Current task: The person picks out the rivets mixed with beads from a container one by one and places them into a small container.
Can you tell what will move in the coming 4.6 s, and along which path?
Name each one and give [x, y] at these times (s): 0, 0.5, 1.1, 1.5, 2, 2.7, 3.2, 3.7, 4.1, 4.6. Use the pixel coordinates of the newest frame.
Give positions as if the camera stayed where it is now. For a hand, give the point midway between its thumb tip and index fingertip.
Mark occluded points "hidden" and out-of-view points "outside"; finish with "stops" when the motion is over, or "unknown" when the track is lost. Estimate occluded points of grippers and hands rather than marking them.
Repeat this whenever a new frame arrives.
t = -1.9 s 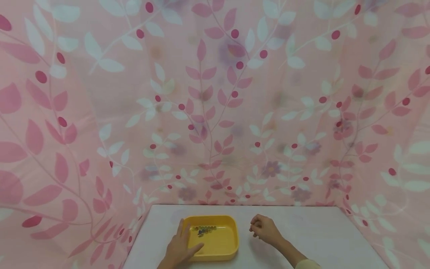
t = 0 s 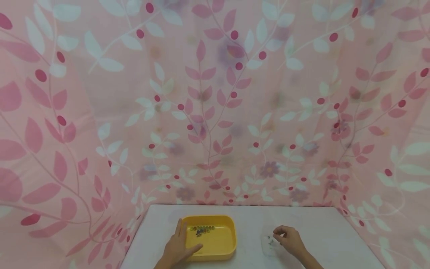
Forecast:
right hand: [273, 237] [272, 237] [271, 236] [272, 237] [271, 236] [272, 236] [271, 229] [264, 225] [259, 220] [252, 218]

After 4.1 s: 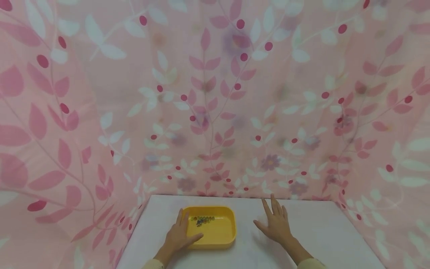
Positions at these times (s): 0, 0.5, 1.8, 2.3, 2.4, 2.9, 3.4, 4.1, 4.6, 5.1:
right hand: [258, 212] [251, 210] [235, 216] [229, 216] [228, 217] [222, 217] [218, 219] [217, 221] [217, 223] [210, 220]

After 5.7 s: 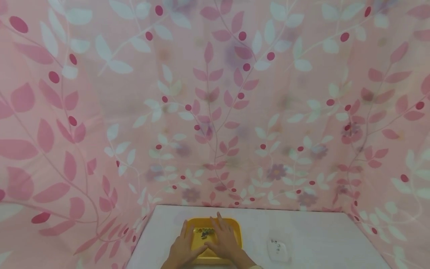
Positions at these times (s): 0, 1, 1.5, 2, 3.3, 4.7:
right hand: [206, 232] [205, 237] [204, 240] [204, 242] stops

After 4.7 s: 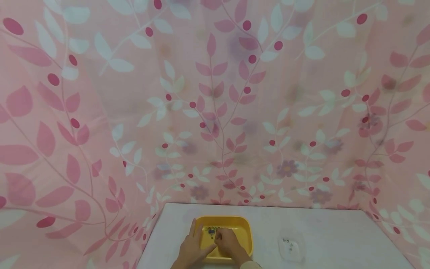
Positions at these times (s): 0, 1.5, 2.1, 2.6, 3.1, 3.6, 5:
small metal rivet: [215, 238] [215, 235] [217, 235] [223, 235] [225, 231] [225, 229] [248, 224]
right hand: [215, 243] [214, 238] [215, 238] [221, 239] [223, 235] [224, 231] [247, 224]

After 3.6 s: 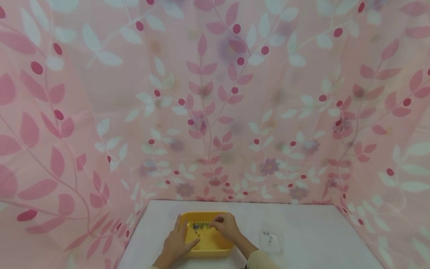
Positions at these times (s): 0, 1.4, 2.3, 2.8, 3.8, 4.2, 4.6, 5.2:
small metal rivet: [210, 223] [233, 218] [249, 217] [258, 220] [261, 225] stops
right hand: [209, 225] [231, 219] [249, 218] [258, 221] [260, 226] stops

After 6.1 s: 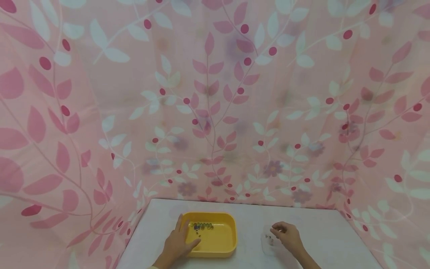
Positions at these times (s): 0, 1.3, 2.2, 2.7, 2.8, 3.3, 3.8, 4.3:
right hand: [271, 231] [269, 223] [250, 212] [242, 214] [241, 214] [235, 214] [229, 215] [219, 220]

